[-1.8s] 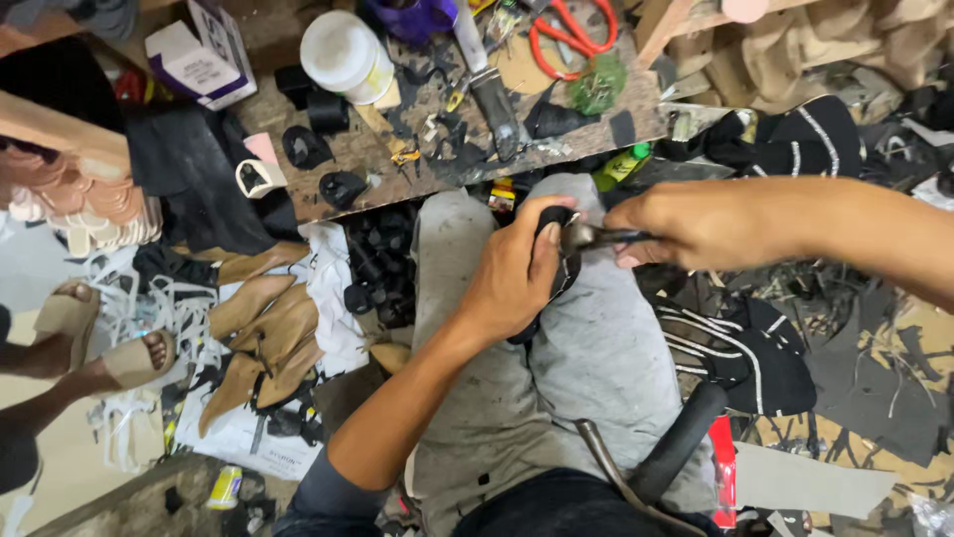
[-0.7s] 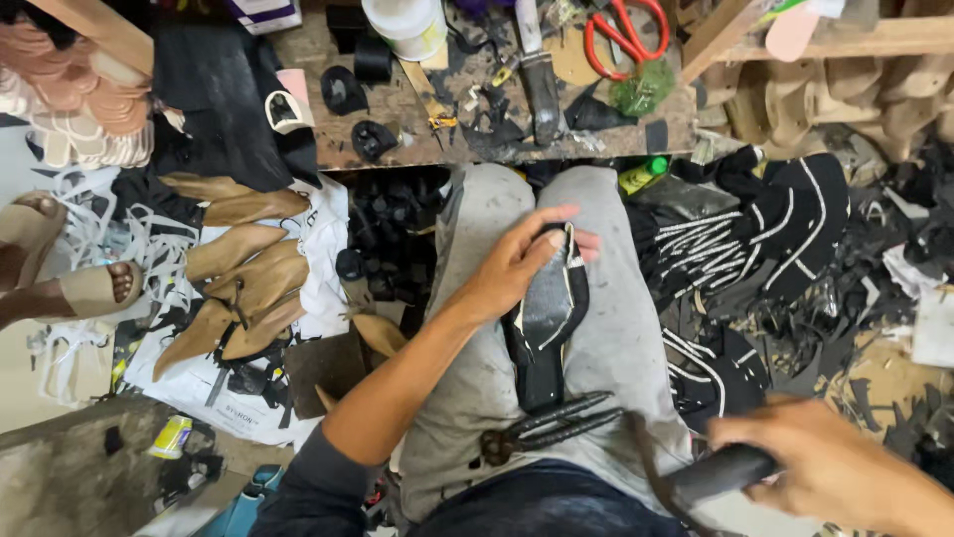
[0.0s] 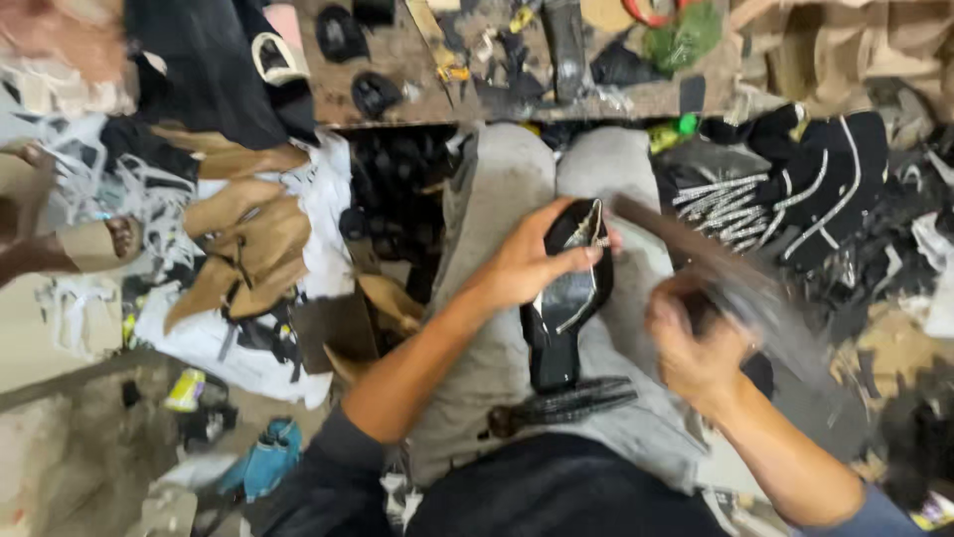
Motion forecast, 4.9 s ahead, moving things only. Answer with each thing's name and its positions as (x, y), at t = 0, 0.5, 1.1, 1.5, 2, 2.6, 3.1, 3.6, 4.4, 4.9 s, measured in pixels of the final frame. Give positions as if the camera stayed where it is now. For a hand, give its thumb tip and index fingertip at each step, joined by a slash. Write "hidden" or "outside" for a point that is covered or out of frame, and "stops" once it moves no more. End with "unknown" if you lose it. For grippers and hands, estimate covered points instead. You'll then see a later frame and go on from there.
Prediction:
black pointed shoe on a wooden last: (566, 291) (565, 296) (560, 300) (560, 285) (610, 266) (580, 202) (553, 189) (578, 220) (571, 204) (557, 178)
metal pincers with black handles: (555, 409) (555, 409) (555, 409) (551, 405) (600, 380) (688, 158) (667, 110) (685, 312) (672, 269) (627, 207)
cobbler's hammer with curved head and black handle: (708, 291) (684, 299) (614, 319) (629, 473) (678, 499) stops
left hand: (599, 258)/(606, 233) (595, 252)/(595, 223) (527, 184)/(603, 206) (558, 196)/(585, 188) (597, 204)/(622, 142) (582, 197)/(598, 124) (580, 190)/(576, 90) (593, 228)/(610, 151) (599, 207)/(600, 133) (592, 183)/(566, 116)
right hand: (659, 304)/(651, 283) (632, 297)/(638, 292) (613, 331)/(617, 308) (634, 414)/(633, 390) (595, 387)/(586, 355) (603, 179)/(650, 138) (585, 156)/(628, 111) (661, 313)/(636, 302) (654, 262)/(629, 247) (612, 226)/(643, 196)

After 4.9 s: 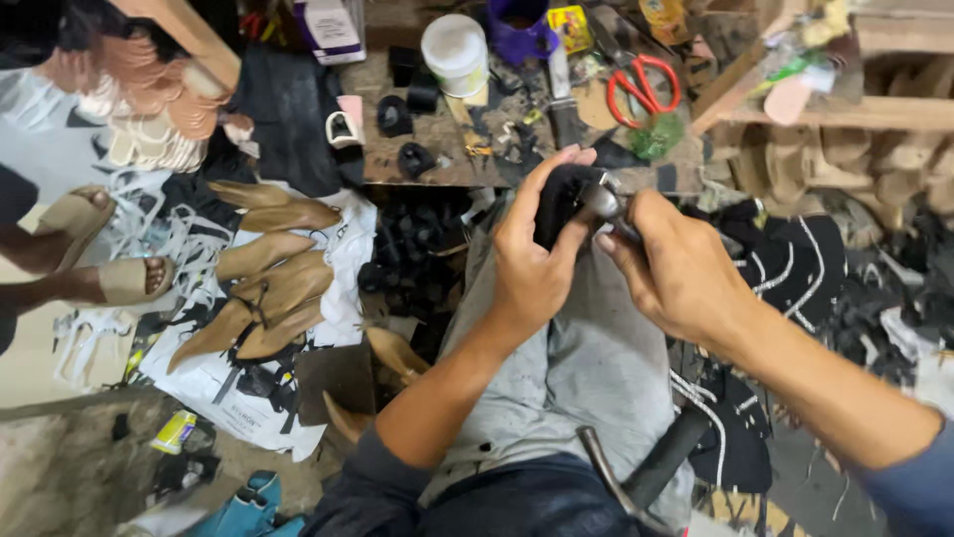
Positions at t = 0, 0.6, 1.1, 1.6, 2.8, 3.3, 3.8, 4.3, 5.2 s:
black pointed shoe on a wooden last: (562, 201) (573, 214) (587, 198) (590, 209) (578, 218) (574, 224) (576, 238) (576, 249) (561, 237)
metal pincers with black handles: (614, 216) (613, 217) (610, 261) (647, 177) (603, 260) (596, 265) (591, 281) (602, 301) (550, 410)
left hand: (588, 208)/(570, 155) (554, 200)/(578, 147) (562, 195)/(574, 105) (584, 218)/(582, 128) (576, 230)/(567, 124) (575, 236)/(580, 126) (567, 251)/(583, 144) (565, 271)/(580, 164) (549, 268)/(585, 175)
right hand: (604, 244)/(627, 220) (627, 261)/(655, 231) (620, 285)/(622, 263) (600, 215)/(627, 181) (614, 289)/(618, 263) (616, 299)/(621, 275) (622, 311)/(623, 293) (593, 327)/(607, 316) (550, 432)/(549, 395)

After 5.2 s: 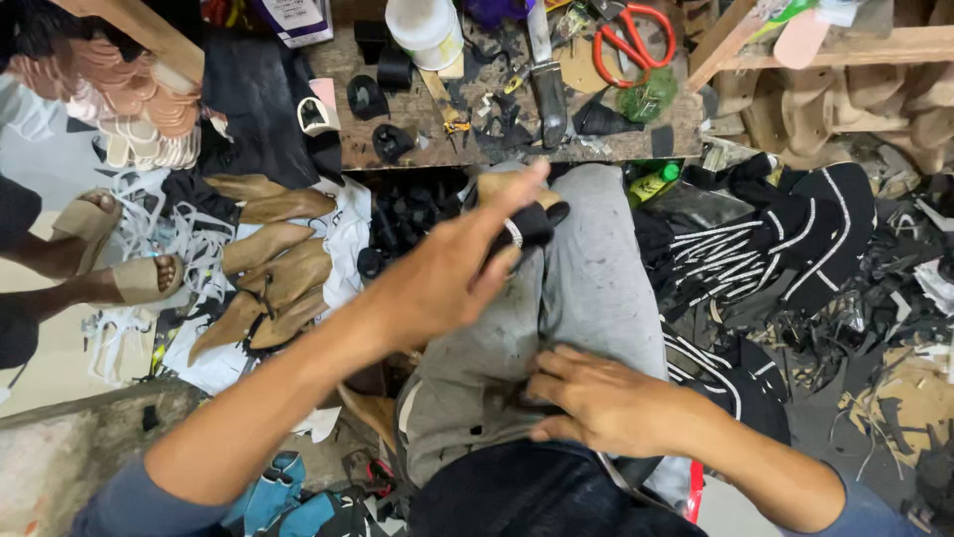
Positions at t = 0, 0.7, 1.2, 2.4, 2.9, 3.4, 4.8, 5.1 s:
black pointed shoe on a wooden last: (525, 224) (563, 272) (548, 291) (557, 299) (555, 300) (553, 320) (484, 317) (489, 379)
cobbler's hammer with curved head and black handle: (638, 470) (706, 409) (621, 281) (678, 301) (674, 313) (629, 451) (639, 436) (639, 436)
red-handled scissors: (626, 33) (626, 33) (626, 33) (626, 33) (626, 33) (626, 33) (714, 207) (687, 254)
left hand: (517, 256)/(544, 156) (549, 192)/(595, 219) (529, 166)/(576, 203) (541, 181)/(565, 212) (544, 182)/(577, 213) (567, 326)/(554, 281) (494, 294)/(508, 252) (517, 356)/(533, 300)
right hand: (535, 421)/(534, 382) (725, 449)/(714, 413) (608, 307)/(618, 268) (623, 295)/(627, 283) (628, 298)/(629, 305) (670, 431)/(658, 412) (699, 206)/(728, 192) (718, 269)/(717, 211)

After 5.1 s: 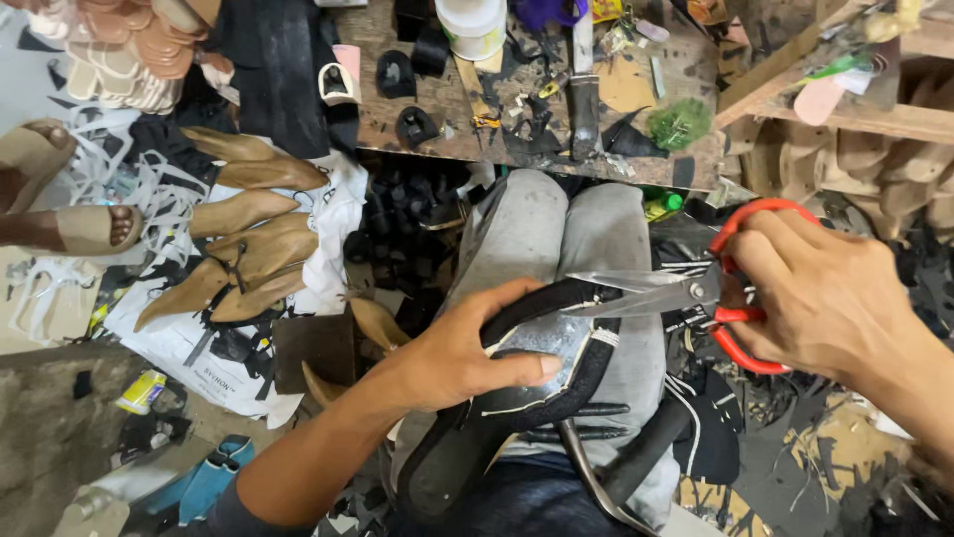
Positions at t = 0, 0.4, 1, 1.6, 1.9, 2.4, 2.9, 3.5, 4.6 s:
black pointed shoe on a wooden last: (514, 391) (509, 413) (528, 362) (555, 293) (554, 290) (569, 304) (565, 312) (559, 321) (549, 313)
cobbler's hammer with curved head and black handle: (629, 465) (629, 465) (629, 465) (629, 465) (629, 465) (723, 439) (663, 279) (637, 279) (631, 453)
red-handled scissors: (715, 288) (722, 294) (759, 221) (657, 49) (669, 72) stops
left hand: (553, 372)/(564, 314) (546, 398)/(563, 331) (544, 338)/(557, 293) (566, 293)/(563, 248) (580, 264)/(576, 221) (597, 269)/(611, 238) (594, 271)/(605, 239) (598, 274)/(602, 254) (552, 238)/(578, 231)
right hand: (739, 306)/(750, 250) (744, 304)/(731, 258) (746, 219)/(764, 210) (663, 49)/(666, 31) (678, 336)/(665, 317) (716, 457)/(698, 411) (644, 305)/(638, 302) (627, 307)/(630, 294) (643, 447)/(635, 430)

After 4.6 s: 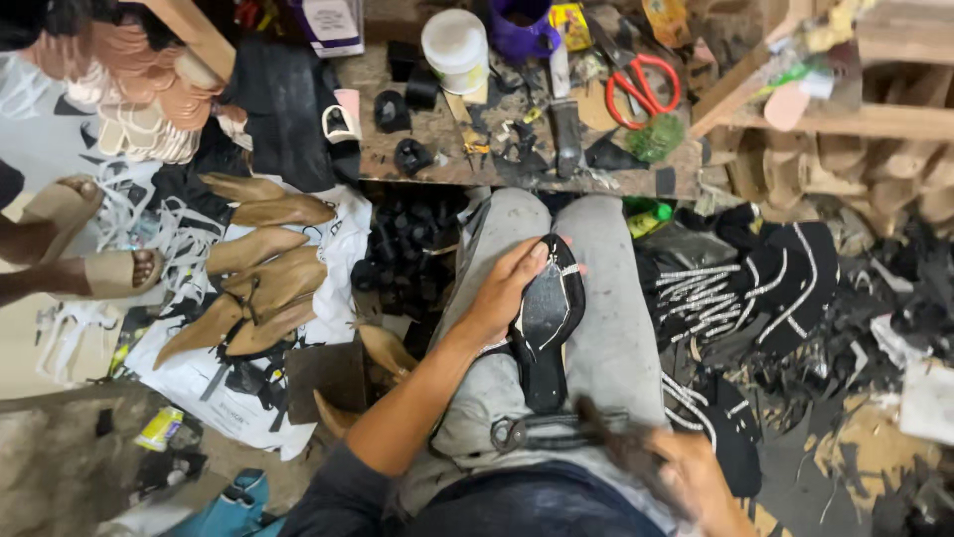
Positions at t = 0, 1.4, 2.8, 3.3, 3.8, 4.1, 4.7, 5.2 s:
black pointed shoe on a wooden last: (546, 321) (513, 285) (566, 373) (557, 322) (539, 313) (542, 312) (546, 319) (549, 317)
left hand: (542, 248)/(567, 242) (436, 228)/(538, 224) (524, 286)/(583, 299) (518, 337)/(522, 278) (469, 290)/(477, 281) (472, 289)/(480, 282) (473, 289)/(487, 289) (484, 280)/(492, 284)
right hand: (649, 449)/(640, 434) (612, 365)/(579, 307) (592, 407)/(543, 366) (572, 285)/(572, 285) (557, 279)/(560, 278) (562, 282)/(564, 280) stops

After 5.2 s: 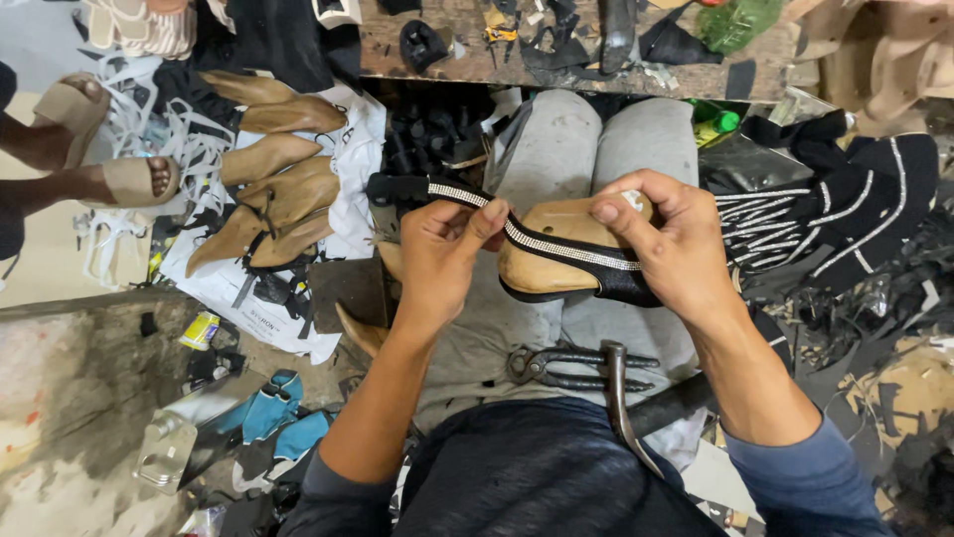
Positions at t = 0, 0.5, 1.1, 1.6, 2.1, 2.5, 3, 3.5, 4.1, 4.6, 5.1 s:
black pointed shoe on a wooden last: (574, 251) (629, 303) (668, 297) (664, 303) (671, 307) (674, 308) (674, 271) (672, 204) (652, 165) (615, 158) (628, 168)
cobbler's hammer with curved head and black handle: (656, 412) (656, 412) hidden hidden hidden hidden hidden (647, 418) (759, 317) (673, 206) (726, 227)
left hand: (500, 206)/(511, 209) (597, 354)/(603, 341) (630, 332)/(629, 314) (622, 295)/(618, 282) (623, 298)/(621, 297) (633, 305)/(629, 304) (665, 299)/(651, 209) (631, 248)/(703, 130) (617, 194)/(625, 63) (594, 212)/(597, 110) (584, 216)/(578, 136)
right hand: (601, 207)/(601, 210) (654, 288)/(643, 265) (667, 342)/(709, 257) (651, 353)/(705, 275) (668, 360)/(717, 283) (681, 367)/(716, 299) (720, 330)/(647, 306) (671, 430)/(669, 370) (680, 292)/(693, 267) (664, 219)/(678, 185) (674, 232)/(682, 205)

